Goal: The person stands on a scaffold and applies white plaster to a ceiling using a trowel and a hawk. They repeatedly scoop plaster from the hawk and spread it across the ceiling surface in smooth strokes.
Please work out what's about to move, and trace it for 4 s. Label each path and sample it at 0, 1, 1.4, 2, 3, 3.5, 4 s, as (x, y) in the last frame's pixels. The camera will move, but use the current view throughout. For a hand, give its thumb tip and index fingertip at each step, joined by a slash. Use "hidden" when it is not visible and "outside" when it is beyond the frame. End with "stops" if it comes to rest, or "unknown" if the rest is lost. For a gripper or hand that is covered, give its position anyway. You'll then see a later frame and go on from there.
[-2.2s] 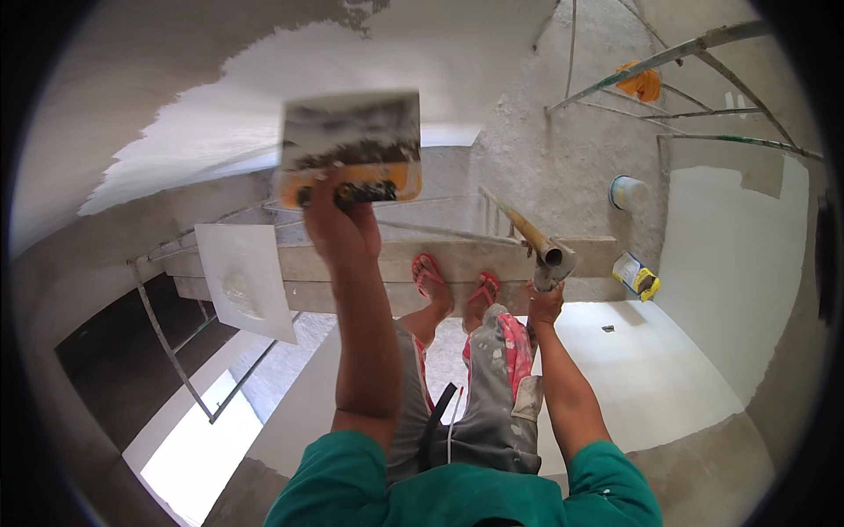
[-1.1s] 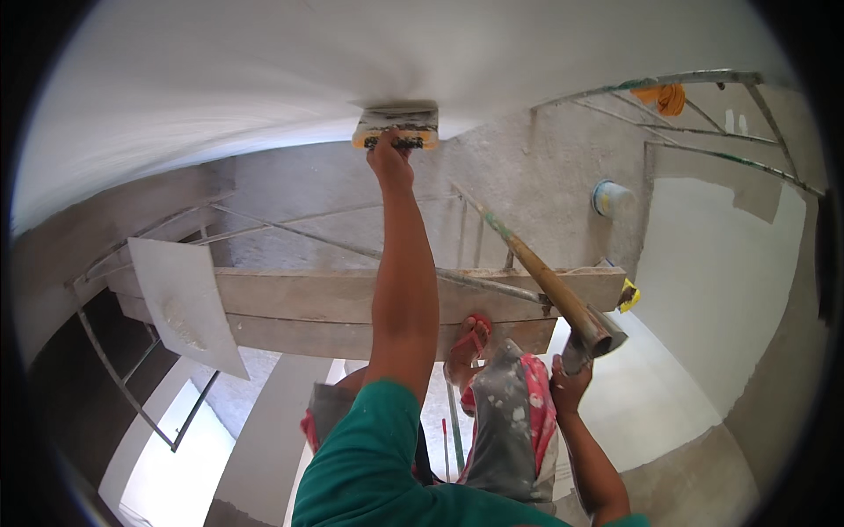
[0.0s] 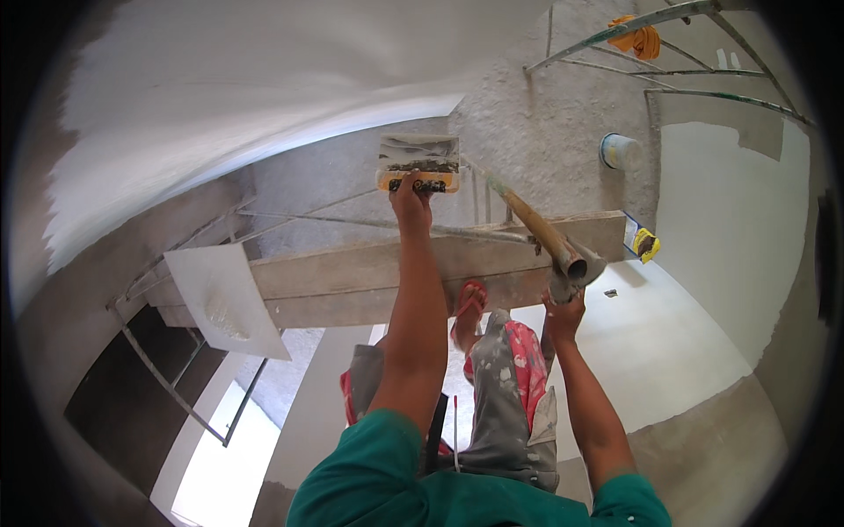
wide plastering trowel with orange and black grip: (419, 163) (437, 105) (454, 76) (429, 152) (443, 110) (455, 102) hidden
metal putty knife: (578, 273) (583, 290) (569, 267) (563, 255) (584, 301) (577, 289) (565, 272)
left hand: (415, 172)/(409, 166) (434, 107)/(430, 103) (446, 67)/(439, 63) (412, 183)/(395, 166) (444, 114)/(439, 114) (449, 99)/(447, 99) unknown
right hand: (545, 292)/(568, 281) (542, 310)/(564, 297) (539, 287)/(563, 279) (534, 276)/(560, 267) (542, 325)/(566, 310) (542, 312)/(568, 298) (537, 296)/(565, 281)

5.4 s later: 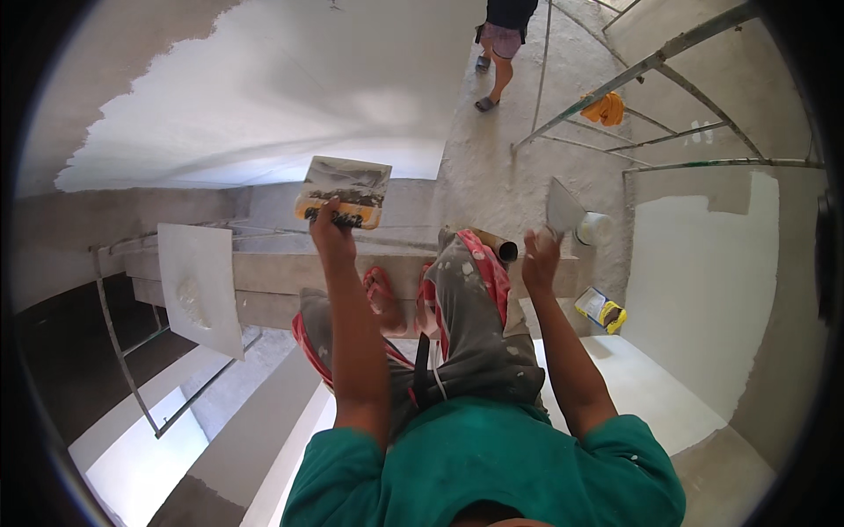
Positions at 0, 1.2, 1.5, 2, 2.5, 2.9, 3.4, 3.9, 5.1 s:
wide plastering trowel with orange and black grip: (344, 191) (405, 161) (403, 158) (365, 106) (326, 143) (400, 183) (407, 163) (404, 154) (328, 175)
metal putty knife: (562, 211) (497, 225) (495, 228) (475, 205) (476, 204) (489, 219) (492, 228) (488, 227) (478, 200)
left hand: (335, 203)/(329, 192) (402, 163)/(402, 165) (402, 159)/(401, 160) (359, 102)/(362, 105) (309, 152)/(303, 143) (399, 185)/(399, 187) (407, 164)/(406, 166) (402, 155)/(400, 156) (316, 187)/(310, 175)
right hand: (526, 234)/(532, 245) (479, 238)/(485, 244) (477, 242)/(485, 246) (473, 226)/(489, 225) (474, 226)/(490, 226) (476, 234)/(489, 235) (476, 238)/(484, 245) (476, 240)/(487, 240) (473, 226)/(487, 223)

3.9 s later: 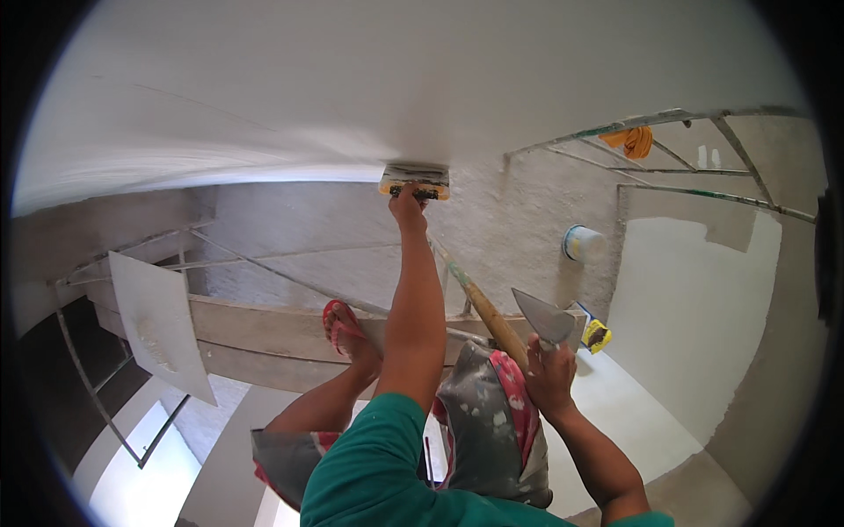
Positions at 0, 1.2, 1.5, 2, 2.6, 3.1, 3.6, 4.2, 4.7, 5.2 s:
wide plastering trowel with orange and black grip: (415, 180) (331, 269) (379, 231) (392, 189) (382, 171) hidden (336, 226) (364, 180) (338, 167) hidden
metal putty knife: (546, 320) (537, 284) (556, 301) (572, 324) (550, 306) (530, 282) (553, 295) (577, 324) (557, 307) (531, 280)
left hand: (413, 183)/(409, 183) (313, 296)/(297, 265) (378, 233)/(378, 234) (390, 189)/(391, 192) (379, 174)/(378, 174) unknown
right hand: (531, 340)/(541, 335) (528, 319)/(541, 312) (533, 336)/(541, 327) (545, 343)/(550, 348) (530, 345)/(538, 333) (530, 316)/(542, 309) (534, 337)/(541, 322) (551, 343)/(554, 346) (538, 340)/(544, 330) (529, 315)/(542, 307)

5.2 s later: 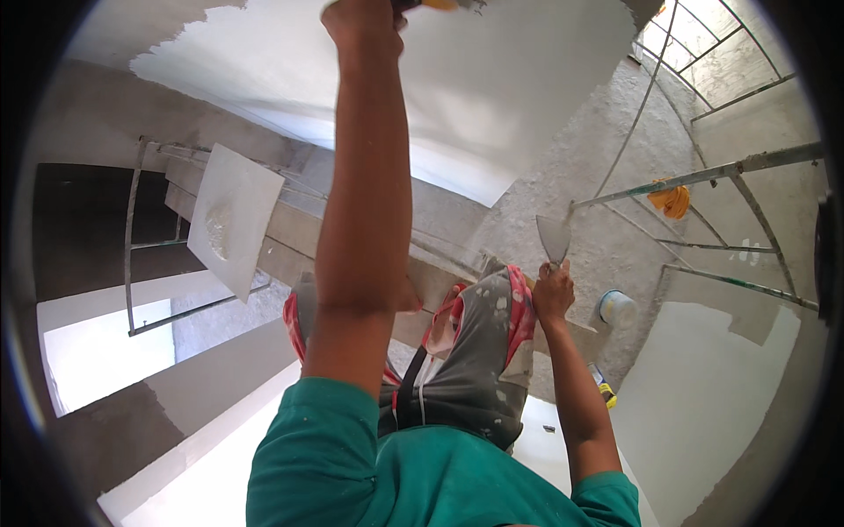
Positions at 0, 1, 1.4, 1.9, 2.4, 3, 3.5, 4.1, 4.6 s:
wide plastering trowel with orange and black grip: (429, 4) (281, 228) (297, 232) (353, 271) (379, 329) (285, 260) (291, 261) (303, 252) (410, 201)
metal putty knife: (554, 238) (591, 216) (509, 251) (454, 269) (464, 275) (555, 240) (586, 222) (561, 233) (562, 245)
left hand: outside (275, 244)/(267, 227) (297, 250)/(291, 234) (364, 309)/(360, 298) (374, 344)/(370, 317) (296, 271)/(295, 270) (297, 266)/(300, 268) (305, 262)/(304, 262) (410, 201)/(409, 203)
right hand: (547, 263)/(558, 265) (578, 246)/(594, 243) (518, 295)/(529, 265) (478, 314)/(489, 265) (469, 337)/(471, 283) (544, 276)/(552, 264) (575, 250)/(587, 243) (554, 258)/(567, 256) (553, 266)/(566, 265)

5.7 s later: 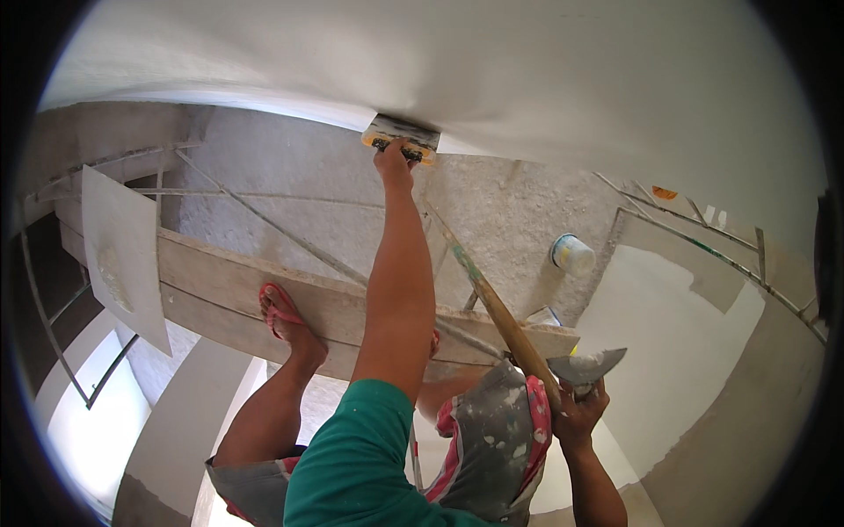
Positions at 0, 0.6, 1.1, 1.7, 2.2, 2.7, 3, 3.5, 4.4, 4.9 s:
wide plastering trowel with orange and black grip: (401, 137) (412, 19) hidden (436, 172) (444, 151) (653, 129) hidden (322, 177) (363, 121) outside
metal putty knife: (584, 369) (562, 317) (568, 313) (573, 355) (571, 356) (567, 318) (545, 308) (579, 324) (588, 353) (573, 315)
left hand: (402, 138)/(399, 137) outside/(385, 10) unknown
right hand: (563, 378)/(573, 365) (554, 349)/(570, 340) (558, 348)/(571, 340) (557, 375)/(570, 361) (556, 376)/(570, 361) (558, 351)/(570, 344) (540, 344)/(556, 326) (560, 358)/(567, 349) (567, 371)/(574, 357) (561, 344)/(576, 334)

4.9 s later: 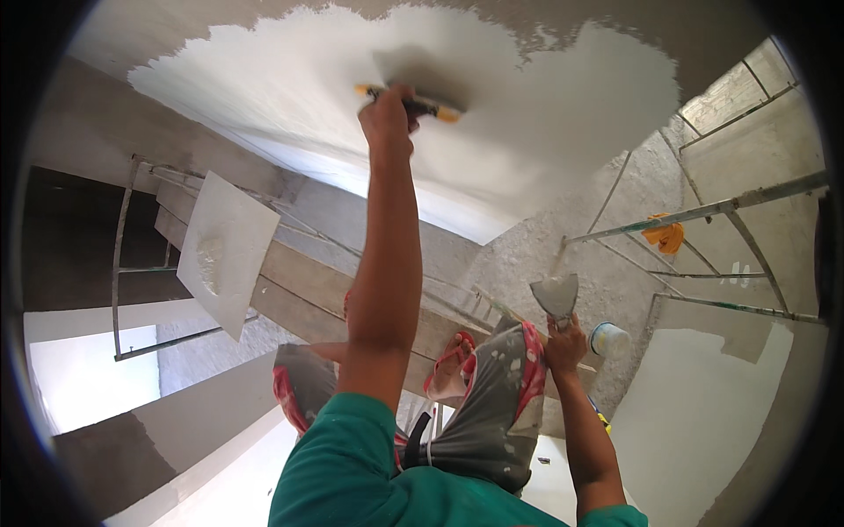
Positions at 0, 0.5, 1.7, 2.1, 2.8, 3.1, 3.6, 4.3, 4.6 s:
wide plastering trowel with orange and black grip: (413, 101) (323, 196) (697, 133) (671, 106) (639, 134) (628, 148) (595, 229) (470, 297) (487, 257)
metal putty knife: (557, 296) (549, 286) (542, 278) (545, 280) (596, 198) (594, 192) (581, 209) (554, 305) (567, 298)
left hand: (403, 89)/(403, 96) (290, 222)/(285, 199) (706, 136)/(683, 96) (688, 96)/(668, 62) (653, 124)/(642, 99) (639, 139)/(629, 113) (594, 232)/(586, 201) (441, 316)/(464, 303) (474, 296)/(464, 275)
right hand: (550, 317)/(563, 314) (546, 312)/(558, 309) (542, 307)/(551, 303) (544, 307)/(551, 306) (592, 231)/(598, 232) (592, 226)/(597, 224) (581, 248)/(588, 244) (551, 348)/(564, 320) (560, 338)/(572, 319)

